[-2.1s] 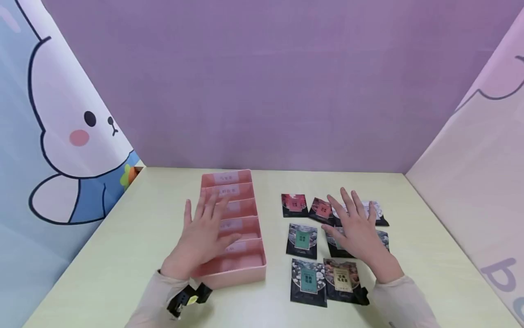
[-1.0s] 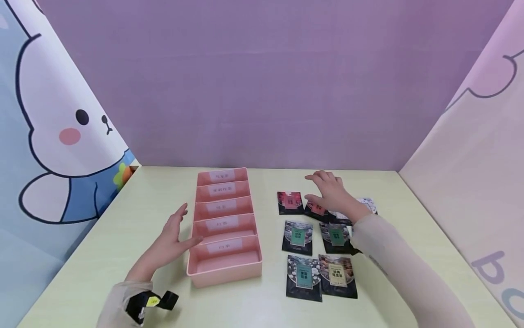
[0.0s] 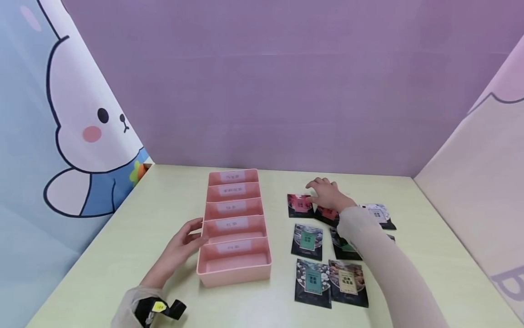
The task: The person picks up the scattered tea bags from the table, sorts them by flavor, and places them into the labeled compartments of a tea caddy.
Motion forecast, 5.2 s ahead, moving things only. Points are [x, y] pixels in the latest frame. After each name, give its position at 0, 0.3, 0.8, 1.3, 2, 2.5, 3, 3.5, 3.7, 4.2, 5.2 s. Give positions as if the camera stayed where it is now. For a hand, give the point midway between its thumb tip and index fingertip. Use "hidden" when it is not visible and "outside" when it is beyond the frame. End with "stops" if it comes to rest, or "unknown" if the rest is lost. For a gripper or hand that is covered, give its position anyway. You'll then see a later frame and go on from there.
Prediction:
red and black tea bag: [300, 206] [300, 206] [300, 206] [299, 208] [294, 198] [296, 187] [291, 180] [280, 181] [274, 183] [255, 200] [246, 235]
right hand: [304, 193] [303, 195] [303, 201] [303, 200] [303, 188] [307, 177] [303, 169] [292, 169] [287, 172] [267, 188] [255, 228]

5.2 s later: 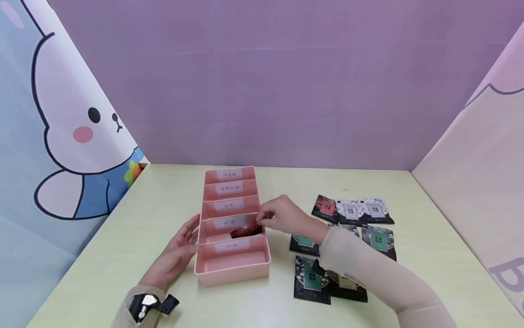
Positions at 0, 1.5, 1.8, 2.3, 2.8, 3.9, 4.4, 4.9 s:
red and black tea bag: [327, 208] [327, 208] [327, 208] [327, 208] [326, 208] [323, 209] [316, 207] [314, 201]
right hand: [256, 224] [279, 211] [295, 201] [313, 196] [321, 201] [319, 197] [317, 193] [315, 186]

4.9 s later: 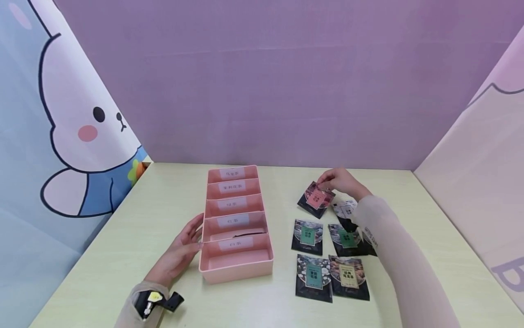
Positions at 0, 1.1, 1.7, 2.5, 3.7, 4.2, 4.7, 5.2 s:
red and black tea bag: [316, 200] [300, 193] [286, 194] [265, 193] [246, 224] [250, 230] stops
right hand: [317, 185] [303, 177] [289, 177] [271, 176] [246, 217] [243, 228] [243, 231] [245, 226]

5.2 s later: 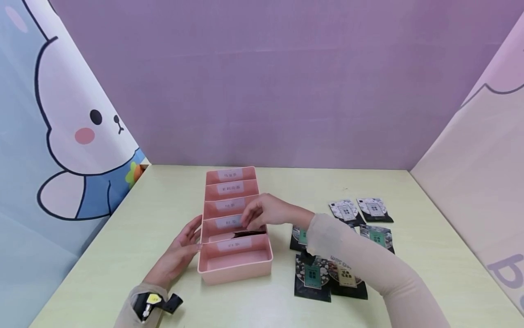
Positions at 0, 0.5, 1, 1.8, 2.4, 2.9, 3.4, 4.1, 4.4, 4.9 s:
white and black tea bag: [346, 212] [346, 212] [346, 212] [346, 212] [346, 212] [346, 212] [346, 215] [345, 215] [344, 212] [340, 204]
right hand: [244, 227] [258, 215] [282, 204] [318, 191] [335, 193] [344, 197] [344, 200] [347, 201] [348, 197] [346, 189]

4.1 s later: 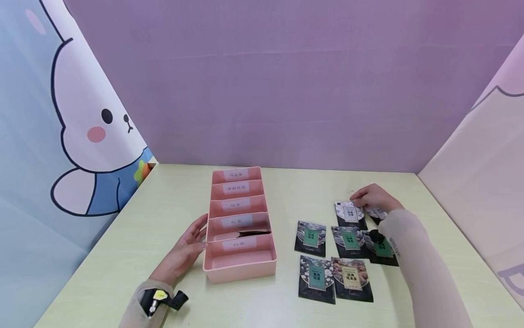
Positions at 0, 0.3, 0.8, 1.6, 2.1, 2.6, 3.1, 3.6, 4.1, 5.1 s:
white and black tea bag: [350, 215] [350, 212] [346, 204] [328, 193] [315, 195] [299, 203] [284, 207] [265, 220] [256, 233] [258, 256]
right hand: [352, 202] [354, 199] [351, 191] [335, 180] [322, 180] [306, 186] [292, 190] [275, 203] [266, 219] [266, 250]

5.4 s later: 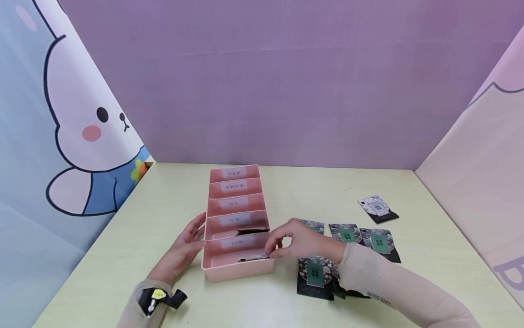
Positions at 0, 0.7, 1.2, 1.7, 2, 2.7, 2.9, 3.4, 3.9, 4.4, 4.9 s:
white and black tea bag: [377, 209] [377, 209] [377, 209] [377, 209] [377, 209] [377, 209] [377, 209] [377, 209] [377, 208] [384, 211] [389, 212]
right hand: [266, 257] [267, 265] [268, 261] [292, 233] [314, 213] [354, 199] [362, 198] [372, 197] [378, 201] [382, 201] [385, 199]

